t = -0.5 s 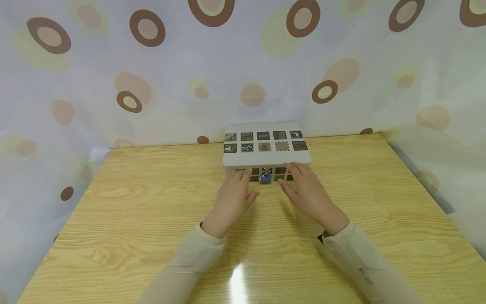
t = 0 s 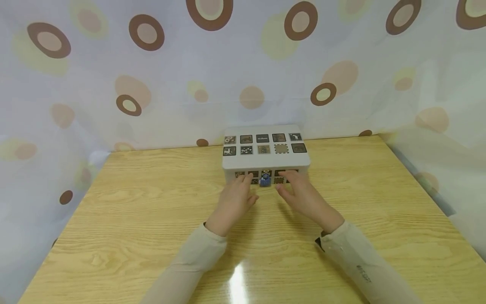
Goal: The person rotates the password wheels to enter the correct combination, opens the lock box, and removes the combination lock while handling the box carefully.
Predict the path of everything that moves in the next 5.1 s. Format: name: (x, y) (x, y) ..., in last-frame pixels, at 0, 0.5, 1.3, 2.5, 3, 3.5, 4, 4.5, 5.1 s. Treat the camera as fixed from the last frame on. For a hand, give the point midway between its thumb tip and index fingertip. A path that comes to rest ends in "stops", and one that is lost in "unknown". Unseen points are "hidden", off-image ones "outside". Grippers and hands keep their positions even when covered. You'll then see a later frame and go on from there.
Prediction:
right hand: (282, 178) (278, 181) (276, 181) (276, 181) (275, 183) (276, 182) (275, 182) (269, 182) (270, 181)

